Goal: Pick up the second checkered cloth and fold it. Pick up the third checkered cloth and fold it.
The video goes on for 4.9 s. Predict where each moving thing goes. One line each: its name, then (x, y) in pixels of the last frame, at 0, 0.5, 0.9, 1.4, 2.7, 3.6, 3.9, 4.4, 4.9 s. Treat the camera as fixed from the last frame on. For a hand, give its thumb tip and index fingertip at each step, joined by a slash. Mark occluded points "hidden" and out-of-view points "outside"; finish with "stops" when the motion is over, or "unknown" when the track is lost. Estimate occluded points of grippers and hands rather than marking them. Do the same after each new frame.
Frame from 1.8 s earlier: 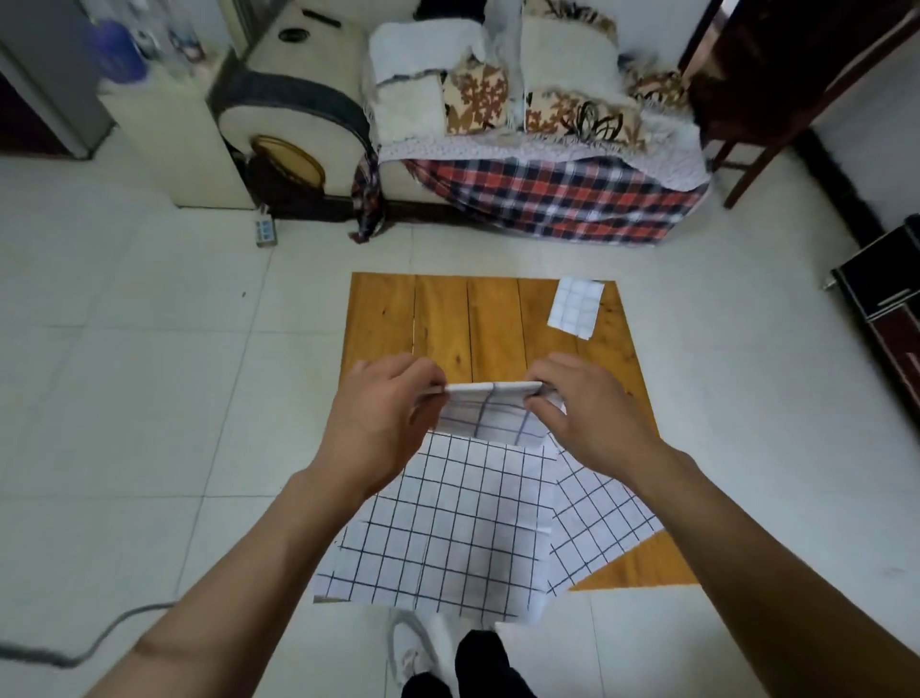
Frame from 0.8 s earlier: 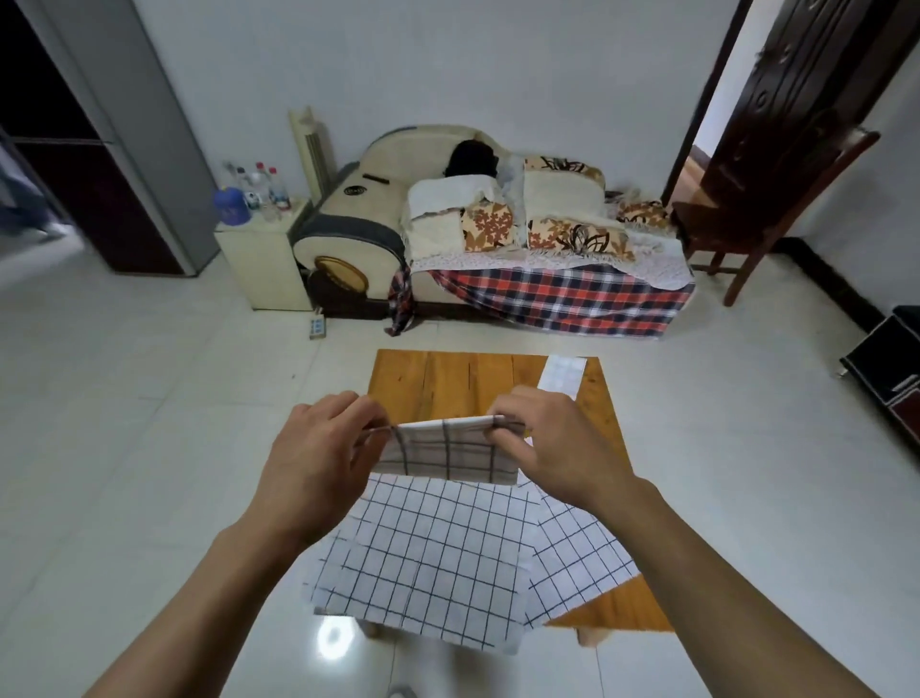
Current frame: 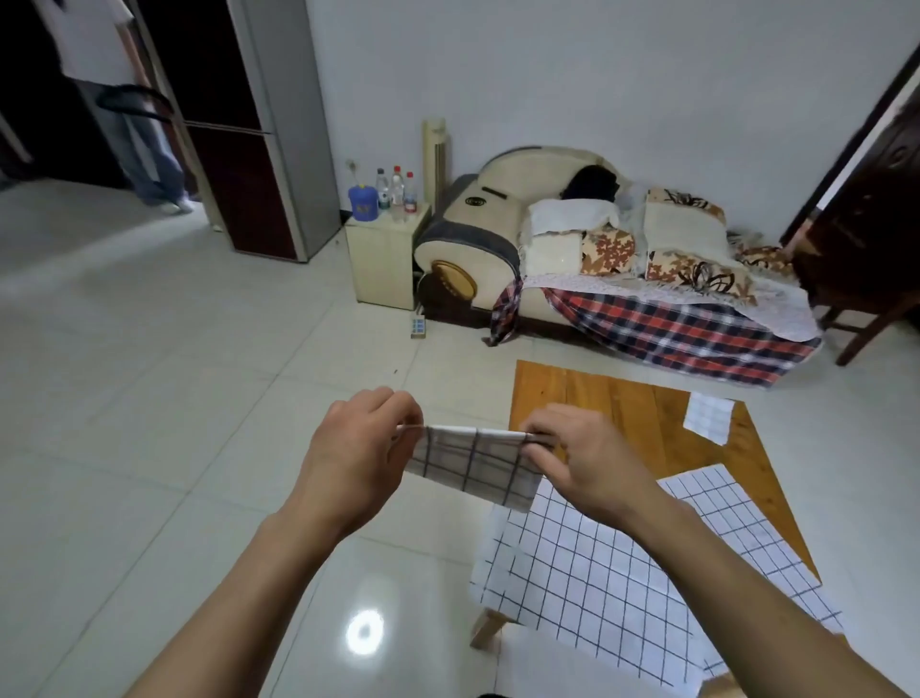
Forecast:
white checkered cloth: (473, 462) (454, 368) (469, 305) (530, 291) (656, 377) (657, 407) stops
left hand: (413, 431)/(413, 433) (411, 330)/(408, 327) (431, 268)/(431, 262) (514, 242)/(511, 236) (682, 339)/(682, 334) (668, 378)/(673, 381) (677, 347)/(686, 352) (615, 291)/(624, 295) (553, 297)/(562, 301)
right hand: (524, 447)/(525, 449) (490, 345)/(489, 342) (490, 281)/(491, 279) (550, 270)/(545, 271) (689, 376)/(686, 373) (664, 395)/(674, 409) (665, 364)/(681, 378) (618, 320)/(639, 332) (530, 328)/(551, 343)

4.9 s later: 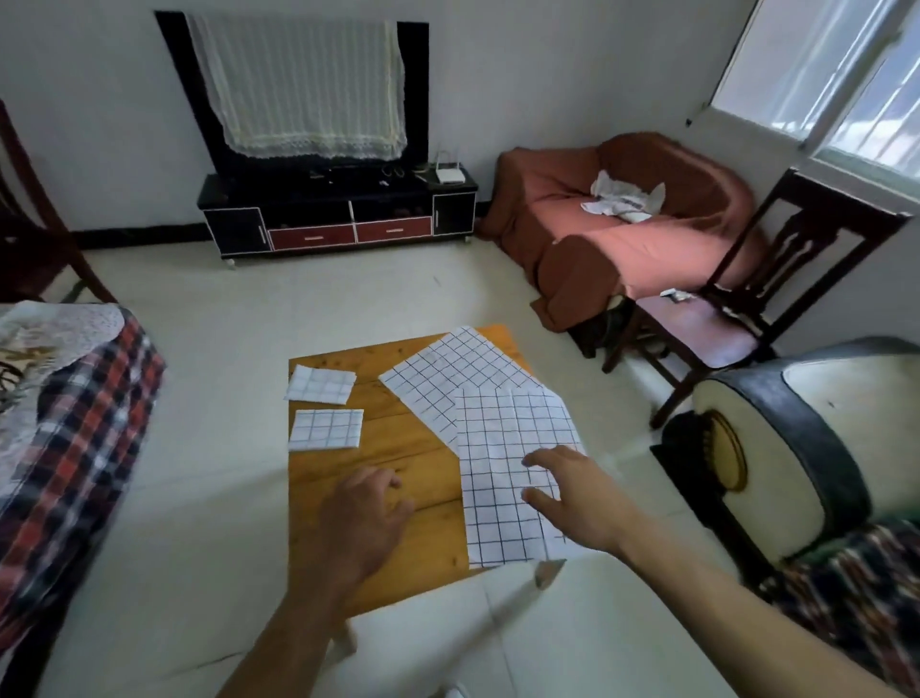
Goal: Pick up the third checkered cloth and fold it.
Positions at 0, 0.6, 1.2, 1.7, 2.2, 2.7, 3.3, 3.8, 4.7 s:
white checkered cloth: (520, 463) (520, 463) (520, 463) (526, 467) (519, 453) (506, 470) (506, 486) (499, 492) (494, 507)
left hand: (413, 489)/(404, 478) (545, 532)/(535, 523) (538, 572)/(522, 529) (513, 566)/(515, 548) (492, 528)/(494, 517) (485, 524)/(486, 522) (469, 480)/(468, 478) (444, 457)/(443, 452) (439, 469)/(429, 457)
right hand: (521, 489)/(523, 458) (618, 508)/(608, 493) (575, 550)/(567, 517) (576, 551)/(563, 522) (575, 495)/(571, 500) (583, 496)/(583, 496) (572, 460)/(572, 462) (542, 438)/(545, 443) (534, 457)/(531, 436)

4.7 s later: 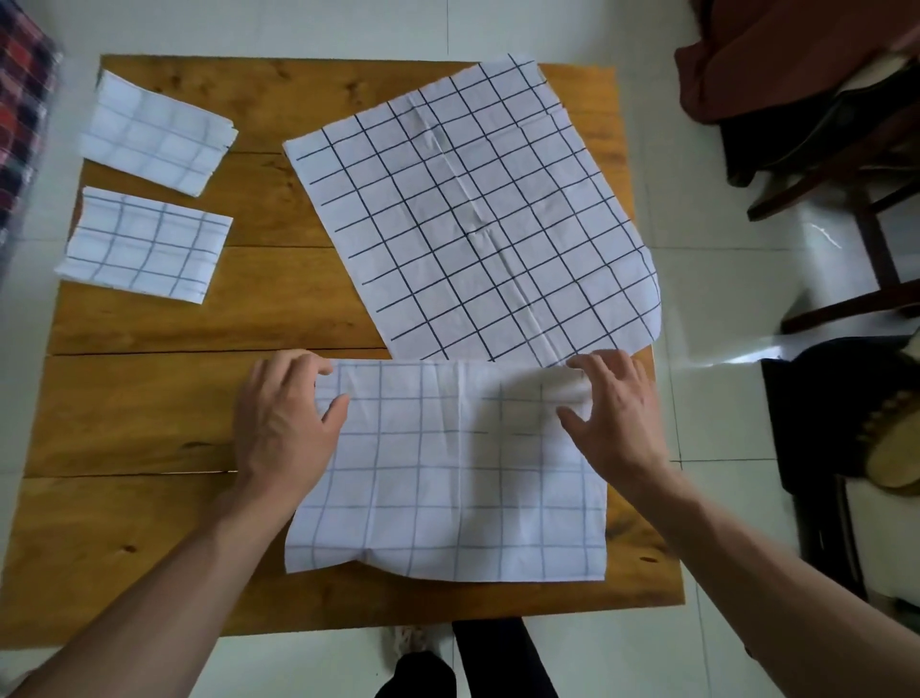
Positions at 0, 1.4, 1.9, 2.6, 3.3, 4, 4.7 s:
white checkered cloth: (453, 469) (450, 468) (447, 473) (448, 483) (447, 483) (439, 489) (488, 510)
left hand: (343, 398)/(324, 371) (274, 581)/(259, 533) (413, 565)/(405, 498) (367, 581)/(371, 531) (307, 618)/(339, 560) (328, 594)/(330, 590) (377, 573)/(352, 578)
right hand: (562, 414)/(573, 369) (523, 580)/(529, 542) (454, 568)/(470, 493) (511, 552)/(508, 499) (578, 569)/(558, 522) (453, 601)/(476, 521) (497, 626)/(489, 625)

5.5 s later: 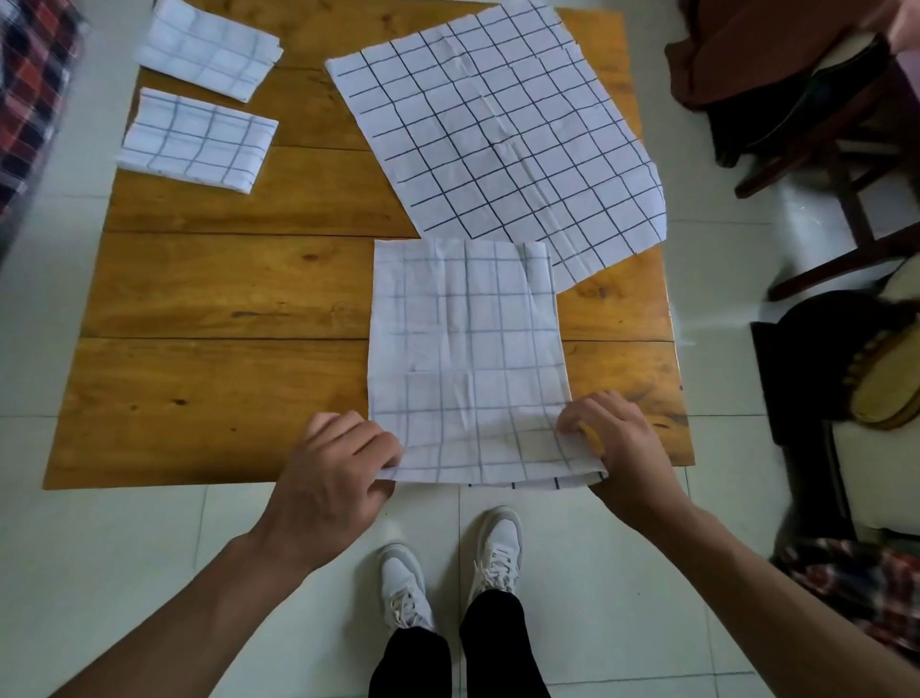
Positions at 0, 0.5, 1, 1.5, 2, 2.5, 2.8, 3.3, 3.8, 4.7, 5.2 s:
white checkered cloth: (469, 363) (459, 348) (457, 336) (459, 318) (464, 306) stops
left hand: (377, 474)/(385, 473) (383, 455)/(377, 441) (387, 423)/(377, 386) (381, 361)/(381, 353) (394, 345)/(360, 308) (385, 344)/(353, 306) (385, 354)/(360, 316) (378, 365)/(376, 342) (427, 371)/(433, 319) (374, 378)/(396, 312) (433, 392)/(435, 339)
right hand: (569, 462)/(561, 431) (539, 430)/(535, 386) (542, 412)/(539, 376) (559, 369)/(556, 366) (555, 346)/(558, 356) (555, 342)/(558, 348) (551, 337)/(560, 343) (483, 354)/(491, 303) (496, 362)/(503, 291) (553, 323)/(533, 246) (504, 365)/(493, 308)

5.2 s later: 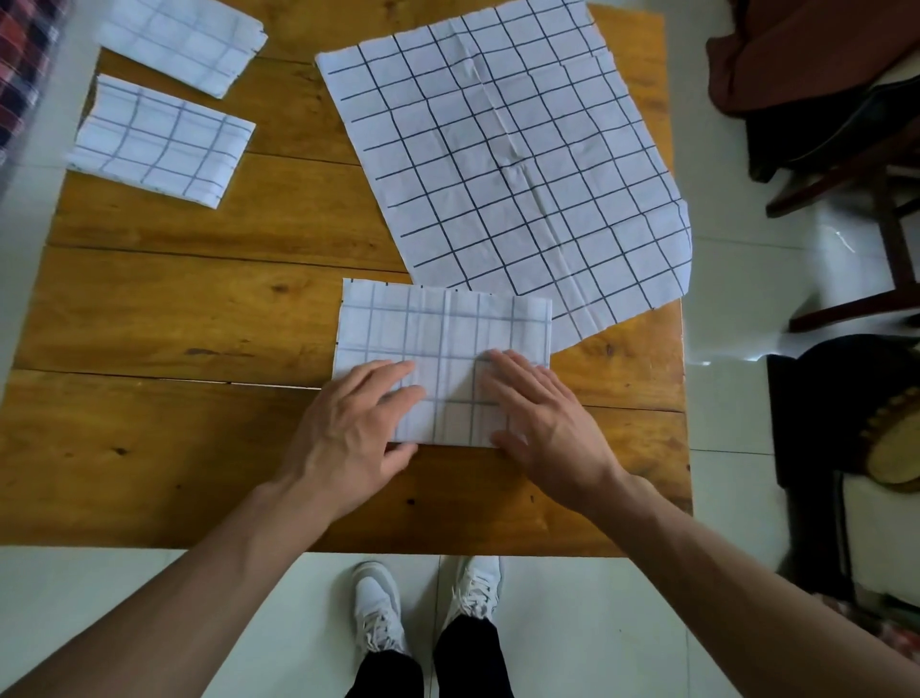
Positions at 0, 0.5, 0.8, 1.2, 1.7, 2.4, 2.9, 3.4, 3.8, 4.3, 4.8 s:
white checkered cloth: (443, 363) (444, 364) (429, 369) (432, 413) (461, 454) (457, 448) (458, 417) (456, 406) stops
left hand: (408, 456)/(415, 394) (332, 420)/(382, 385) (335, 414)/(346, 406) (415, 498)/(409, 505) (362, 534)/(368, 536) (375, 504)/(387, 497) (391, 461)/(378, 456) (405, 444)/(381, 397) (395, 431)/(364, 383) (393, 434)/(400, 387) (399, 427)/(403, 380)
right hand: (490, 432)/(483, 365) (503, 434)/(510, 346) (470, 442)/(482, 370) (419, 481)/(425, 481) (501, 512)/(492, 491) (508, 513)/(514, 468) (538, 459)/(539, 454) (541, 432)/(539, 436) (534, 423)/(541, 414) (530, 418)/(550, 391) (491, 445)/(496, 364)

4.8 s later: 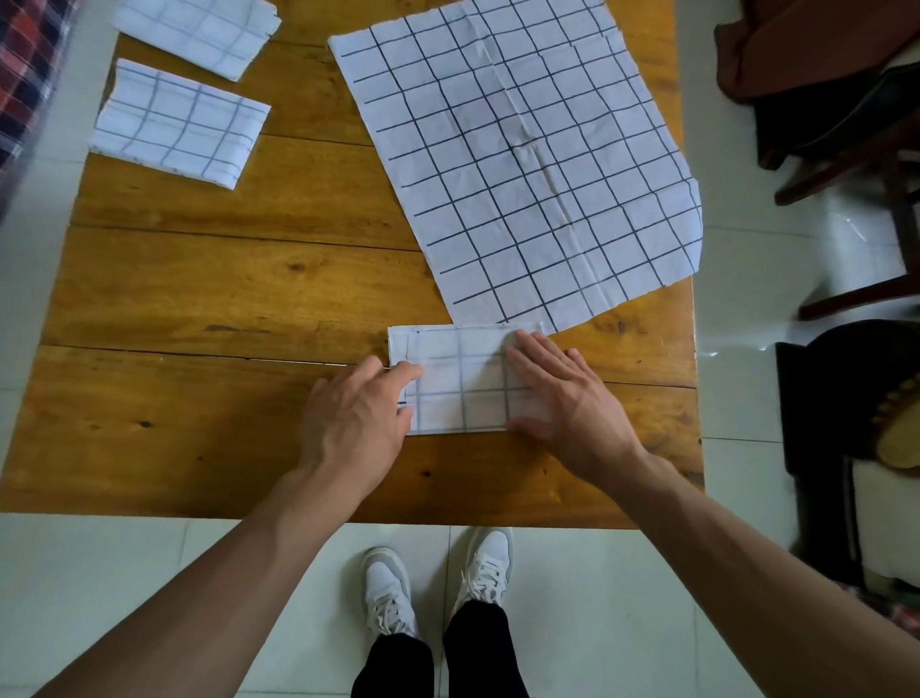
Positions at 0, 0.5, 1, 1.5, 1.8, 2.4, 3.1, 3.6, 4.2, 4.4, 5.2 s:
white checkered cloth: (467, 379) (470, 376) (472, 377) (470, 377) (470, 378) (469, 372) (459, 419) hidden hidden hidden hidden
left hand: (414, 401)/(418, 355) (501, 406)/(512, 333) (433, 418)/(427, 338) (424, 432)/(439, 387) (442, 451)/(436, 395) (413, 428)/(447, 380) (413, 410)/(413, 410) unknown
right hand: (504, 419)/(509, 340) (518, 419)/(518, 323) (546, 413)/(524, 324) (538, 400)/(529, 385) (546, 410)/(541, 357) (510, 448)/(510, 380) (506, 408)/(500, 401) unknown

